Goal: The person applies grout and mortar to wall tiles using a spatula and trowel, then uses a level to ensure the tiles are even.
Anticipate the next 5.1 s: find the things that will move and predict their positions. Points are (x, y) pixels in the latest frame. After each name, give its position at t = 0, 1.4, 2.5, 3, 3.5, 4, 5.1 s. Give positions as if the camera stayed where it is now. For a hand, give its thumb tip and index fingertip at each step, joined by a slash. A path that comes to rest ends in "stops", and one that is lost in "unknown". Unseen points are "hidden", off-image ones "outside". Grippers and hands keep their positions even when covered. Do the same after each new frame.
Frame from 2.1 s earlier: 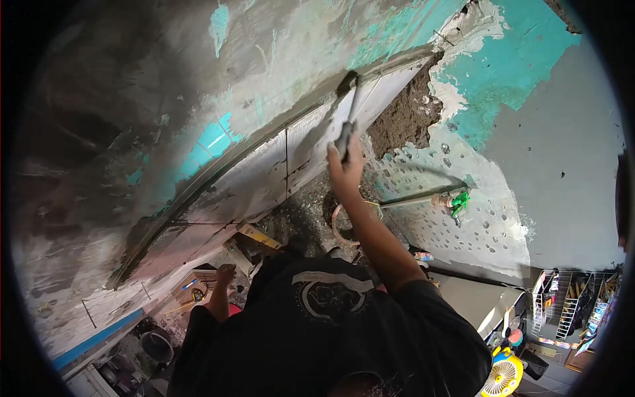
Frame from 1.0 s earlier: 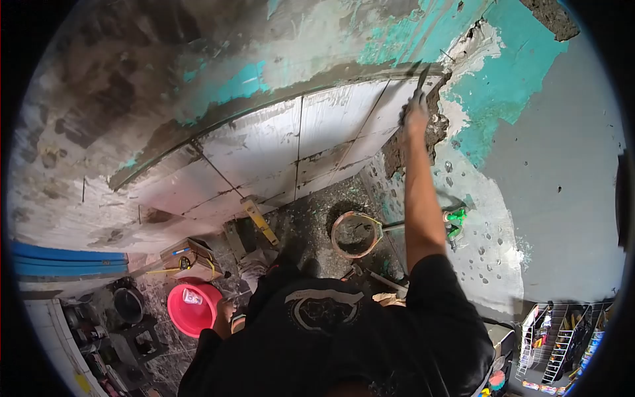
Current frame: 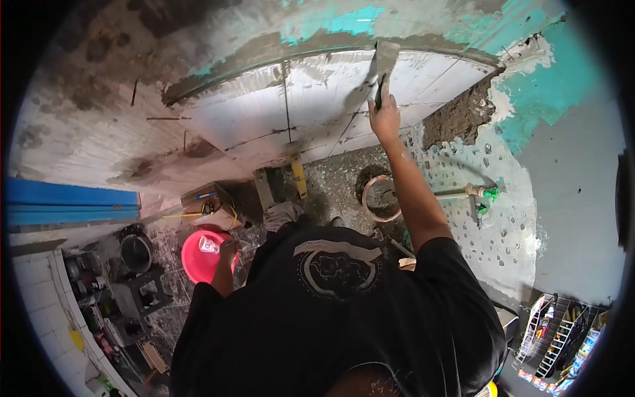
metal putty knife with dark handle: (383, 74) (310, 102) (362, 102) (348, 94) (290, 104) (330, 94) (425, 69)
right hand: (373, 103)/(386, 81) (301, 122)/(320, 100) (359, 103)/(356, 102) (338, 100)/(348, 97) (274, 118)/(288, 109) (314, 93)/(321, 93) (426, 76)/(425, 68)

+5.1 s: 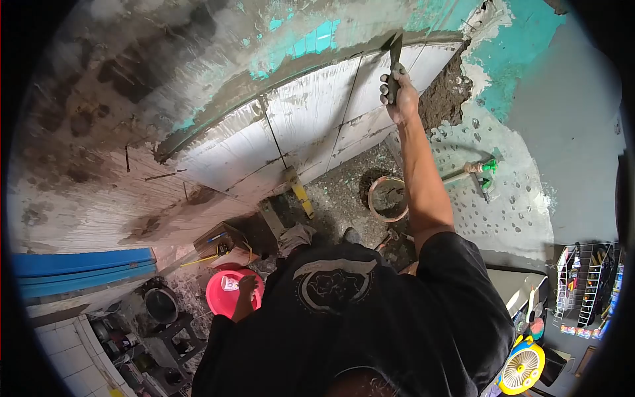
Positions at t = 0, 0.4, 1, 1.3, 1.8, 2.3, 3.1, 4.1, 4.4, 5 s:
metal putty knife with dark handle: (394, 67) (295, 104) (297, 139) (286, 122) (289, 128) (272, 156) (198, 172) (212, 130) (321, 115) (380, 194)
left hand: (255, 274)/(255, 275) (254, 270)/(255, 272) (258, 289)/(260, 291) (251, 285)/(254, 287) (254, 282)/(255, 284) (255, 281)/(257, 281) (260, 285)/(263, 285) (260, 278)/(260, 281) (265, 279)/(267, 280) (217, 195)/(208, 187)
right hand: (396, 74)/(394, 66) (292, 124)/(287, 121) (299, 165)/(304, 147) (290, 151)/(293, 134) (296, 155)/(298, 139) (282, 181)/(279, 162) (228, 186)/(214, 179) (246, 137)/(223, 137) (335, 143)/(329, 127) (406, 230)/(412, 225)

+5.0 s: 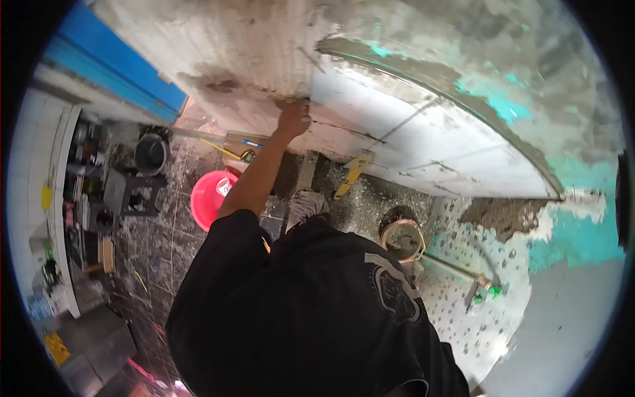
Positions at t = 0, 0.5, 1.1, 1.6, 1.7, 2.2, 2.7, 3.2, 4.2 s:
metal putty knife with dark handle: (423, 241) (404, 274) (403, 272) (405, 276) (405, 276) (405, 232) (400, 257) (404, 255) (403, 234)
left hand: (308, 118)/(306, 105) (306, 133)/(302, 126) (283, 201)/(280, 203) (324, 192)/(324, 188) (349, 189)/(348, 185) (384, 232)/(383, 232) (384, 295)/(371, 297) (366, 297)/(356, 299) (347, 158)/(347, 157)
right hand: (404, 278)/(411, 278) (399, 275)/(406, 274) (400, 275)/(397, 273) (406, 278)/(403, 277) (406, 279)/(404, 278) (408, 240)/(407, 237) (401, 257)/(399, 257) (404, 258)/(401, 259) (404, 231)/(407, 231)

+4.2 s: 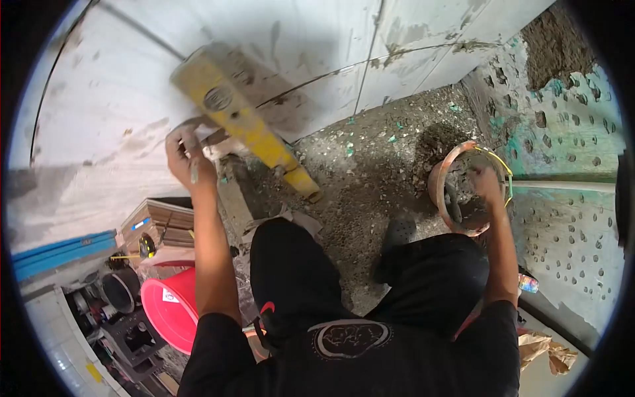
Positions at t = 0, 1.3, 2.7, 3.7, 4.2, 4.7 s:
metal putty knife with dark handle: (470, 179) hidden (462, 201) stops
yellow spirit level: (248, 127) (92, 269) (168, 211) stops
left hand: (187, 131)/(191, 128) (78, 261)/(65, 271) unknown
right hand: (469, 172)/(472, 168) (175, 209)/(172, 185) (344, 147)/(341, 151) (377, 62)/(370, 63) (377, 61)/(370, 64) (373, 65)/(371, 67)

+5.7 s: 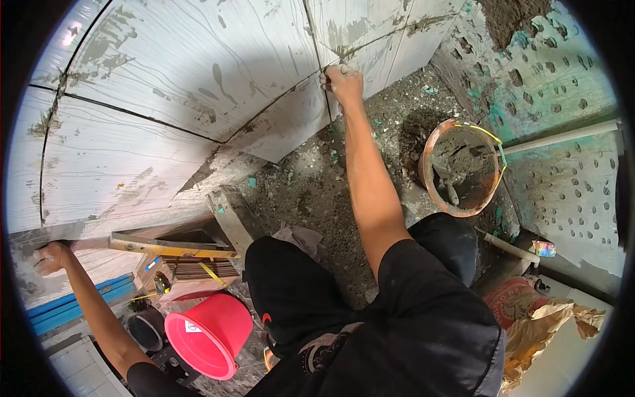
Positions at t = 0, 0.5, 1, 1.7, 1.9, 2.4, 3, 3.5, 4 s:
metal putty knife with dark handle: (450, 181) (450, 181) (450, 181) (472, 174) (469, 203) (479, 231) (384, 84) (354, 93) (360, 88)
left hand: (35, 248)/(37, 267) (35, 249)/(38, 268) (39, 242)/(36, 264) (41, 243)/(38, 264) (39, 244)/(36, 265) (43, 231)/(39, 256) (37, 243)/(37, 265) stops
right hand: (329, 69)/(326, 73) (324, 72)/(332, 68) (456, 107)/(455, 110) (478, 184)/(480, 181) (466, 218)/(478, 201) (471, 241)/(471, 233) (380, 89)/(378, 96) (357, 106)/(357, 105) (365, 102)/(365, 96)

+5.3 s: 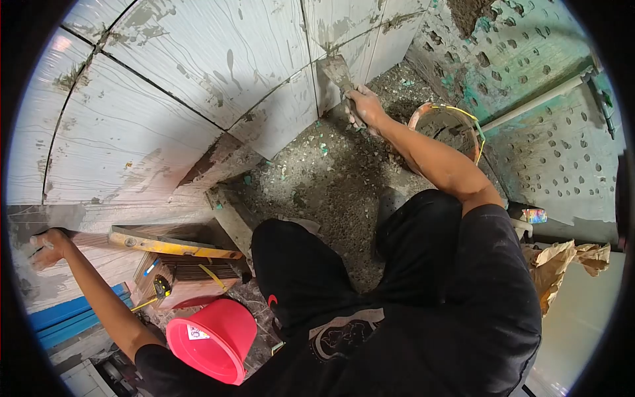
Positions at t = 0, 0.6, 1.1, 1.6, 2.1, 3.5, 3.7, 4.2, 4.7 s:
metal putty knife with dark handle: (342, 79) (348, 78) (329, 89) (342, 79) stops
right hand: (350, 92)/(344, 94) (351, 87)/(348, 89) (342, 103)/(338, 101) (346, 90)/(346, 91) stops

